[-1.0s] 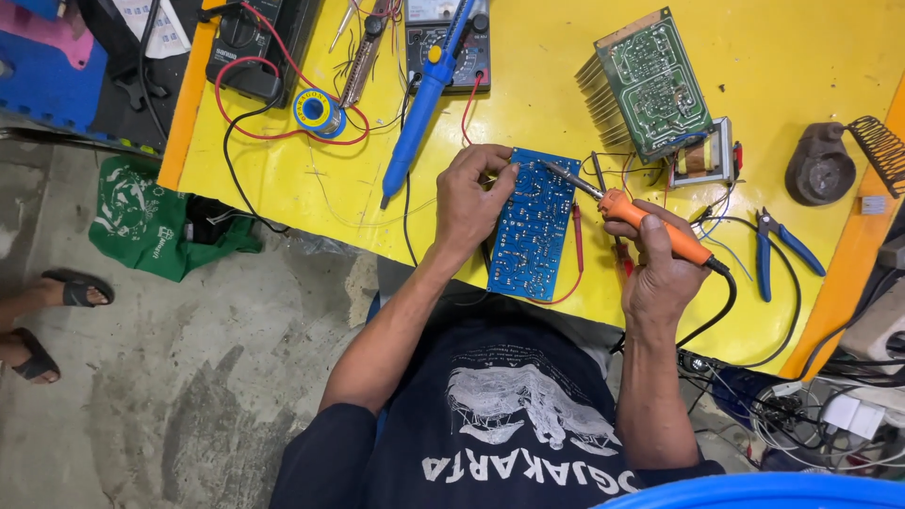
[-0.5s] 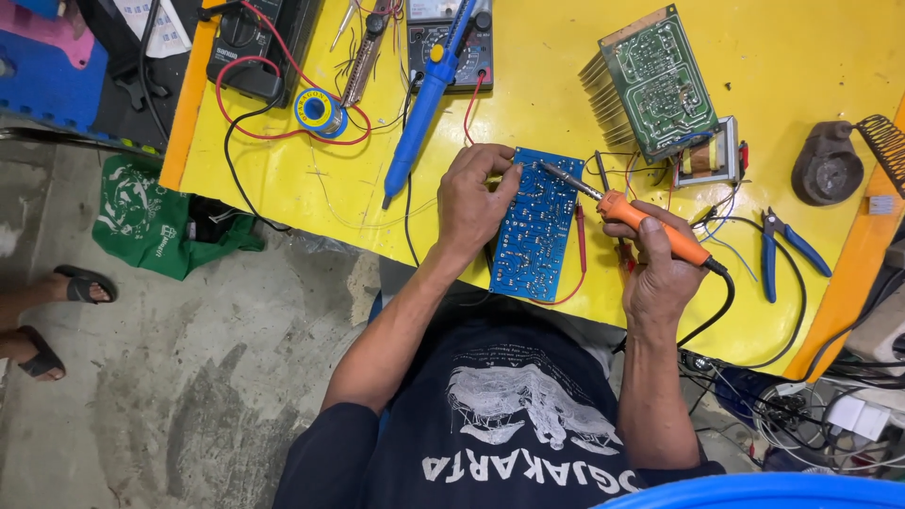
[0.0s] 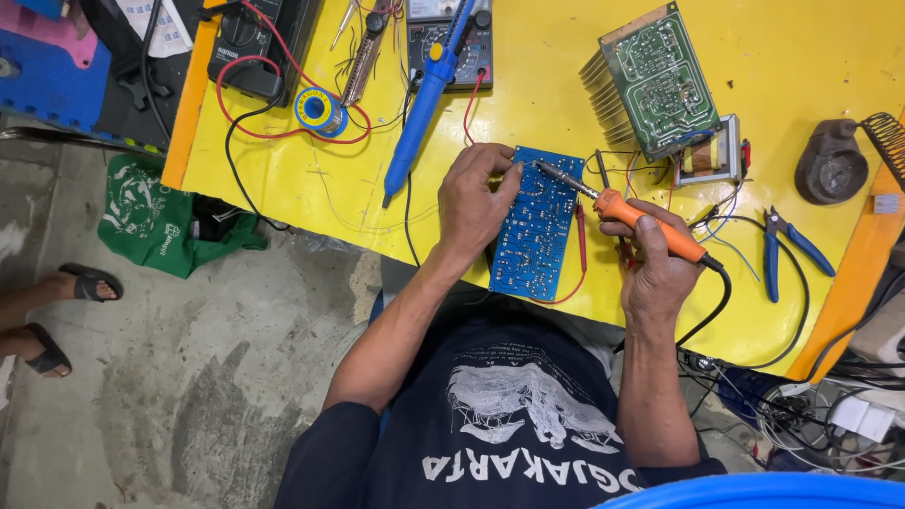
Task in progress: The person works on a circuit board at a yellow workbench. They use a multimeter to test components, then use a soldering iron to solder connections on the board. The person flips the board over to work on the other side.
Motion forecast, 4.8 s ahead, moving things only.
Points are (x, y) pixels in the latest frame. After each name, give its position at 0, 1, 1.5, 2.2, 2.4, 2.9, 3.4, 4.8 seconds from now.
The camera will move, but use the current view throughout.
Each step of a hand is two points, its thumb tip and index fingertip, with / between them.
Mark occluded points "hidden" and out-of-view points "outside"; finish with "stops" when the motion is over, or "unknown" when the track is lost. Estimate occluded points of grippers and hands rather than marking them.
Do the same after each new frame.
orange soldering iron: (631, 215) (631, 212) (630, 213) (629, 213) (630, 215) (609, 208) (601, 206) (625, 221)
thin solder wire: (389, 226) (391, 226) (392, 227) (393, 225) (392, 227) (395, 222) (396, 209) (385, 212)
left hand: (516, 165)/(513, 175) (520, 168)/(515, 178) (522, 166)/(517, 178) (523, 166)/(518, 176) (523, 168)/(520, 177) (548, 223)/(544, 222) (555, 227)/(553, 221) (512, 169)/(512, 170)
right hand: (640, 219)/(639, 201) (638, 216)/(635, 195) (633, 218)/(633, 195) (633, 223)/(636, 197) (632, 223)/(635, 197) (583, 231)/(609, 203) (582, 219)/(603, 207) (635, 226)/(629, 210)

